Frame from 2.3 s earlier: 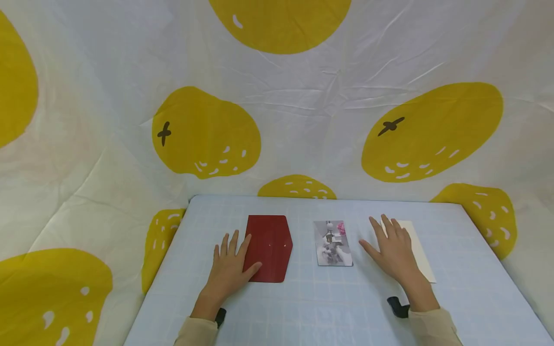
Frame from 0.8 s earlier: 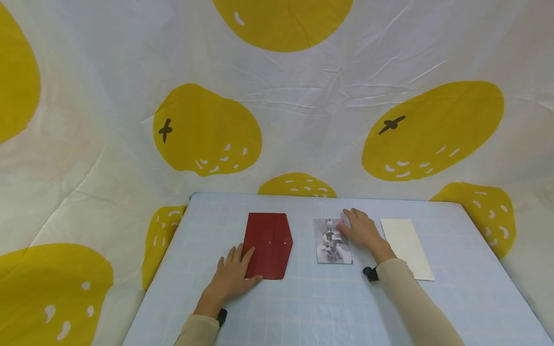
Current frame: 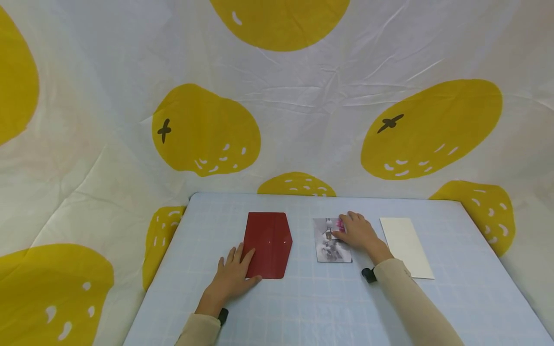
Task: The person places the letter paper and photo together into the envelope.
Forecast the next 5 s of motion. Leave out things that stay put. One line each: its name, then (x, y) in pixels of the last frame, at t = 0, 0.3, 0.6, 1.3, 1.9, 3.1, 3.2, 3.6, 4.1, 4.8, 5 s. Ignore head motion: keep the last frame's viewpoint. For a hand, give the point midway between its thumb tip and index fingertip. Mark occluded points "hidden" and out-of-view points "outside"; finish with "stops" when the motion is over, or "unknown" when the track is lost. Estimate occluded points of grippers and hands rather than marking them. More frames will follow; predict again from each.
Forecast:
printed photo: (332, 240) (331, 240) (332, 239) (333, 239) (325, 235) (292, 231) (291, 232) (286, 238) (283, 241) stops
right hand: (337, 227) (338, 227) (340, 224) (345, 219) (339, 215) (305, 213) (304, 214) (298, 220) (294, 223) (287, 224) (286, 223)

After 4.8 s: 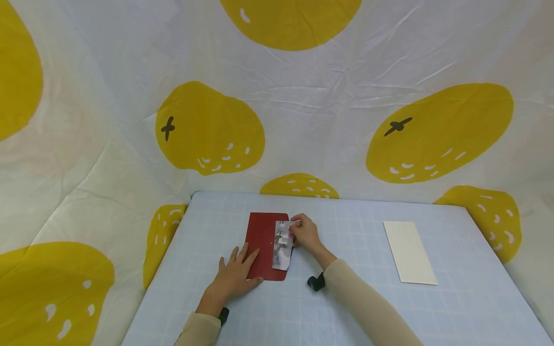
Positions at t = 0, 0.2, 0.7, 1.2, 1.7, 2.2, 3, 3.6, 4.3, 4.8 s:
right hand: (289, 225) (288, 225) (287, 225) (291, 235) (290, 242) (286, 241) (277, 240) (278, 240) (315, 235) (353, 231)

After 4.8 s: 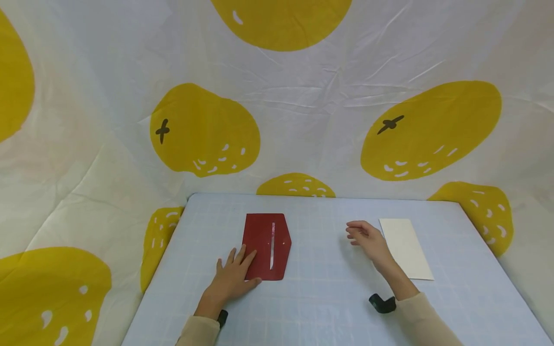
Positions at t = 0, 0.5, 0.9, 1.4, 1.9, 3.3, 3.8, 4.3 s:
cream letter paper: (406, 249) (406, 249) (406, 249) (405, 249) (404, 248) (371, 237) (341, 233) (313, 230)
right hand: (349, 229) (391, 220) (407, 223) (406, 229) (413, 231) (391, 218) (361, 212) (332, 209)

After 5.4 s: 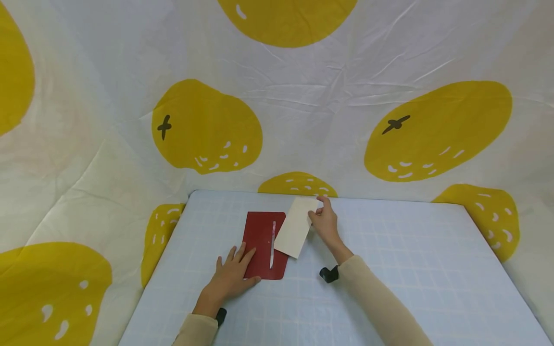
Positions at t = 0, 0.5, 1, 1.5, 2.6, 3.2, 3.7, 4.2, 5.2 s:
cream letter paper: (296, 227) (291, 232) (288, 237) (284, 242) (282, 245) stops
right hand: (314, 206) (307, 210) (300, 214) (297, 220) (293, 224) (289, 221) (285, 222) (287, 235) (284, 244)

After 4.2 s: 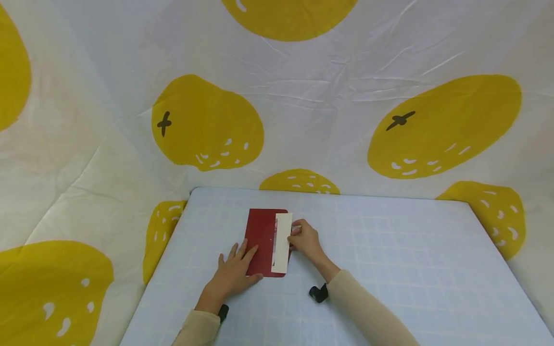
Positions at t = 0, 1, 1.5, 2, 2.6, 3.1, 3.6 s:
right hand: (289, 233) (286, 242) (281, 242) (280, 246) (280, 254) (277, 257) (275, 257)

